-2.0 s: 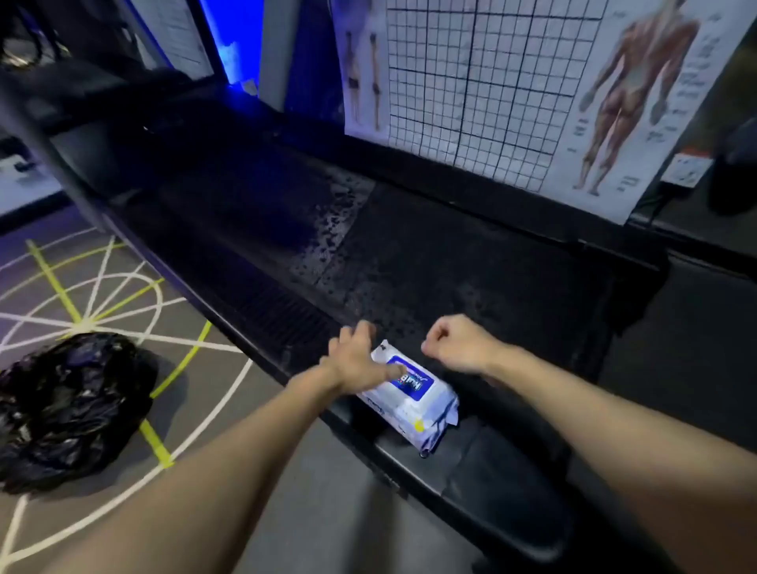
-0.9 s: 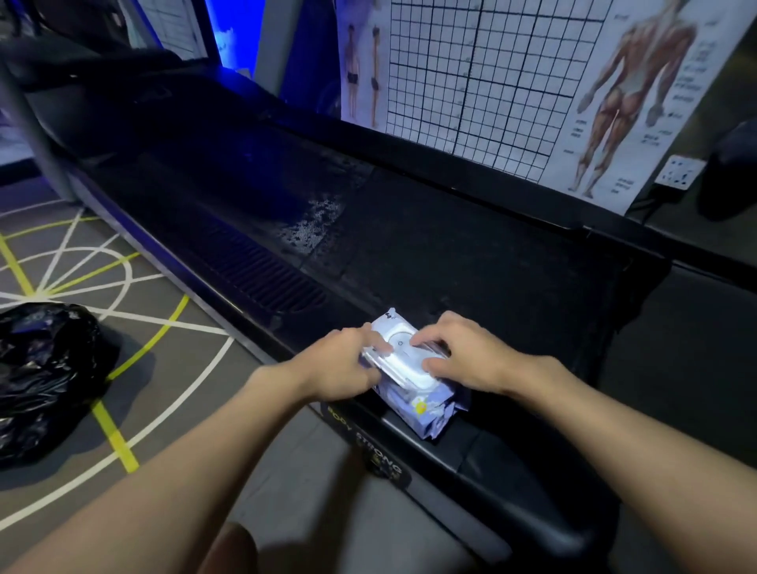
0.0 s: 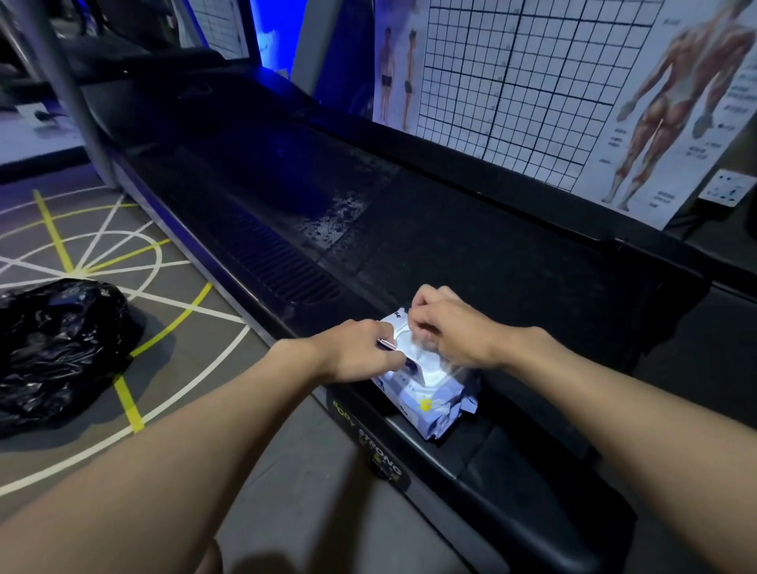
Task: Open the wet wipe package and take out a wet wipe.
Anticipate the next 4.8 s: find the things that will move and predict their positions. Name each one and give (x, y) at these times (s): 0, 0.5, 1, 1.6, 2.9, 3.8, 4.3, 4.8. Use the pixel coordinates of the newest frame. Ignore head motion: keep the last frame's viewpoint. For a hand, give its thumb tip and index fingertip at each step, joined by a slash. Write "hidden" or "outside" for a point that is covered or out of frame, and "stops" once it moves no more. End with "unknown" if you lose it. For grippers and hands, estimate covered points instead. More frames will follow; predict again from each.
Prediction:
white wet wipe: hidden hidden hidden hidden (421, 313) (434, 300) (475, 292) (509, 415)
right hand: (432, 338)/(431, 343) (424, 349)/(421, 358) (419, 345)/(429, 348) (419, 334)/(422, 340) (436, 270)/(433, 279) (464, 242)/(457, 247) (494, 199)/(485, 214) (446, 358)/(410, 365)

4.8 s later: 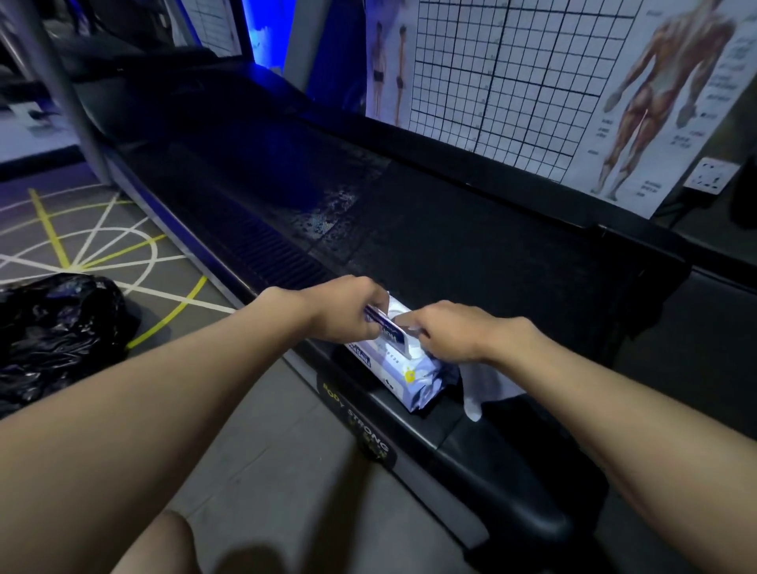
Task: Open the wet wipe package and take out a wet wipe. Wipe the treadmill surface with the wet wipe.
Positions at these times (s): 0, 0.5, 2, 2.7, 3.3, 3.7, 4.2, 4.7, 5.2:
white and blue wet wipe package: (400, 357) (406, 355) (373, 357) (373, 357) (373, 357) hidden hidden hidden hidden
white wet wipe: (485, 386) (482, 397) outside outside outside outside outside outside (247, 74)
left hand: (374, 329)/(378, 325) (410, 320)/(401, 289) outside outside outside outside outside outside (210, 71)/(209, 75)
right hand: (426, 334)/(392, 341) (426, 294)/(424, 341) outside outside outside outside outside outside (248, 66)/(249, 73)

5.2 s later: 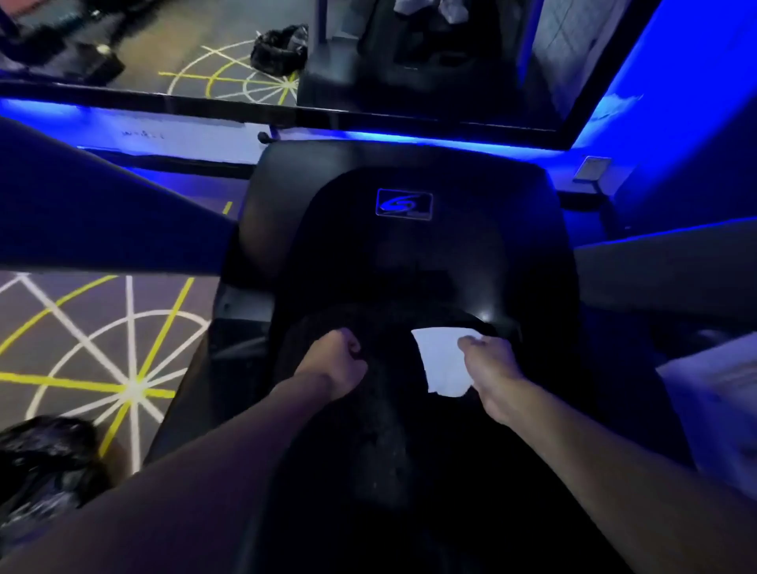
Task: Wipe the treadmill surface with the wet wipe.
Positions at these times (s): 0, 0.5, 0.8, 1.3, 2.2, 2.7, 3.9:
white wet wipe: (445, 359) (435, 298) (428, 292) (428, 273) (344, 269) (346, 281) (464, 292)
left hand: (357, 362)/(359, 351) (375, 367)/(361, 315) (373, 368)/(361, 314) (335, 364)/(345, 314) (330, 357)/(315, 328) (333, 357)/(324, 322) (388, 369)/(392, 315)
right hand: (459, 345)/(454, 354) (431, 306)/(440, 288) (417, 309)/(429, 287) (401, 288)/(423, 272) (339, 290)/(342, 263) (343, 303)/(347, 274) (459, 314)/(465, 287)

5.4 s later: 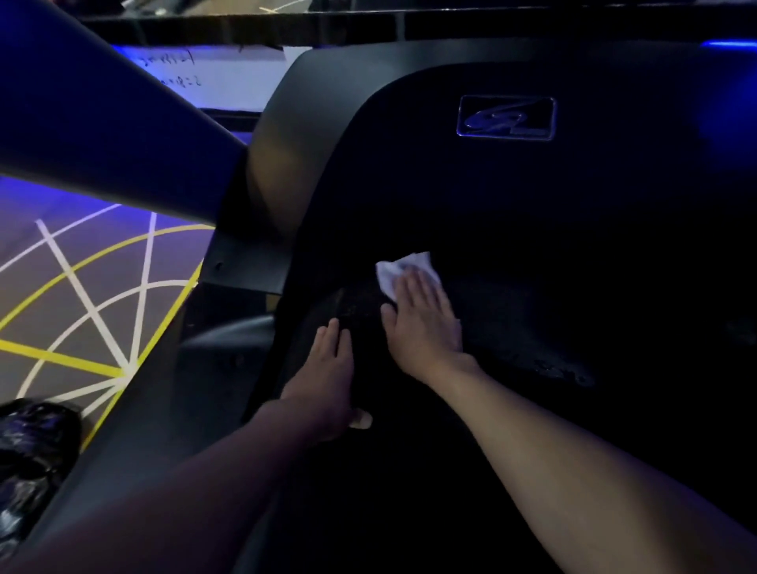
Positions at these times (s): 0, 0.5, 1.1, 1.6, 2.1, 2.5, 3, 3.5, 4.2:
white wet wipe: (403, 273) (329, 303) (448, 283) (594, 294) (625, 328) (674, 333) (580, 355) (570, 339) (506, 325)
left hand: (369, 418)/(342, 322) (370, 411)/(329, 360) (402, 413)/(404, 330) (448, 409)/(469, 331) (511, 464)/(477, 347) (503, 457)/(491, 365) (511, 459)/(476, 366) (431, 465)/(406, 362) (388, 448)/(360, 384)
right hand: (385, 302)/(402, 268) (325, 353)/(315, 315) (424, 317)/(438, 278) (566, 329)/(588, 291) (593, 370)/(620, 329) (630, 370)/(671, 337) (544, 395)/(576, 350) (531, 382)/(558, 338) (468, 368)/(496, 326)

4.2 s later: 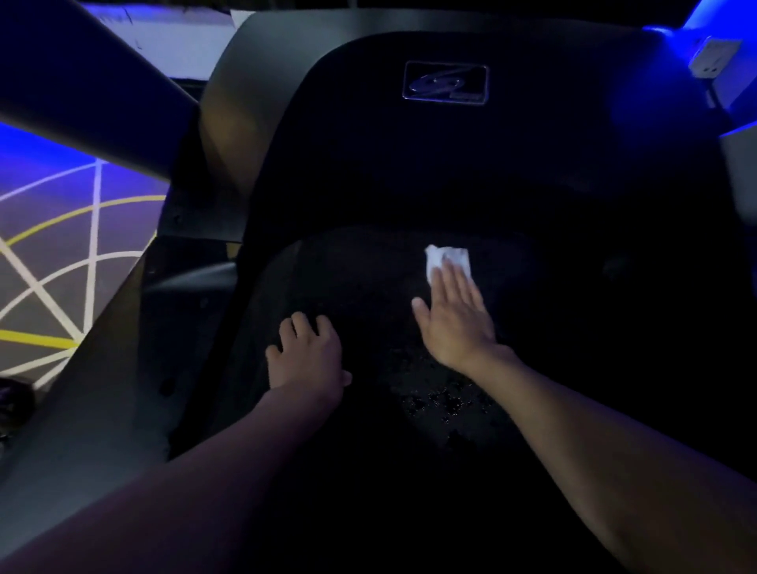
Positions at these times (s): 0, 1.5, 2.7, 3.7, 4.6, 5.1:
white wet wipe: (447, 262) (262, 273) (325, 286) (441, 288) (533, 298) (600, 310)
left hand: (348, 372)/(321, 320) (317, 435)/(279, 359) (317, 434)/(298, 335) (363, 427)/(358, 324) (402, 439)/(364, 332) (400, 438)/(389, 328)
right hand: (415, 300)/(440, 265) (273, 309)/(265, 273) (310, 335)/(309, 294) (430, 327)/(425, 292) (514, 328)/(514, 307) (548, 334)/(573, 303)

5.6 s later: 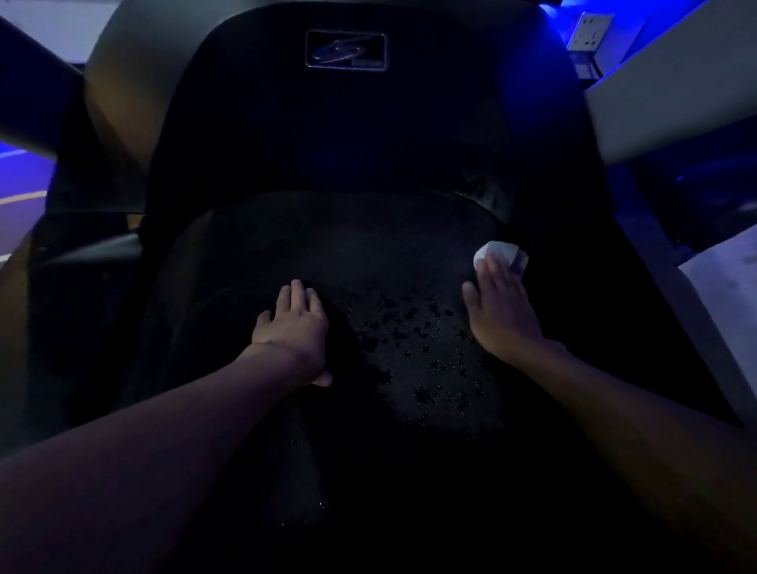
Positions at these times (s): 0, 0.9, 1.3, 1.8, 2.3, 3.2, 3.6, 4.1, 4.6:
white wet wipe: (499, 257) (454, 271) (437, 273) (432, 263) (360, 286) (329, 268) (284, 277) (235, 275) (164, 302)
left hand: (322, 381)/(307, 283) (303, 413)/(289, 319) (296, 407)/(281, 317) (296, 408)/(282, 320) (296, 406)/(244, 318) (245, 427)/(190, 338) (246, 426)/(177, 348) (249, 427)/(178, 356) (191, 434)/(176, 400)
right hand: (467, 283)/(484, 255) (424, 310)/(436, 272) (404, 312)/(419, 273) (401, 300)/(412, 268) (342, 346)/(345, 298) (308, 315)/(318, 274) (258, 330)/(260, 285) (230, 322)/(219, 282) (155, 357)/(143, 321)

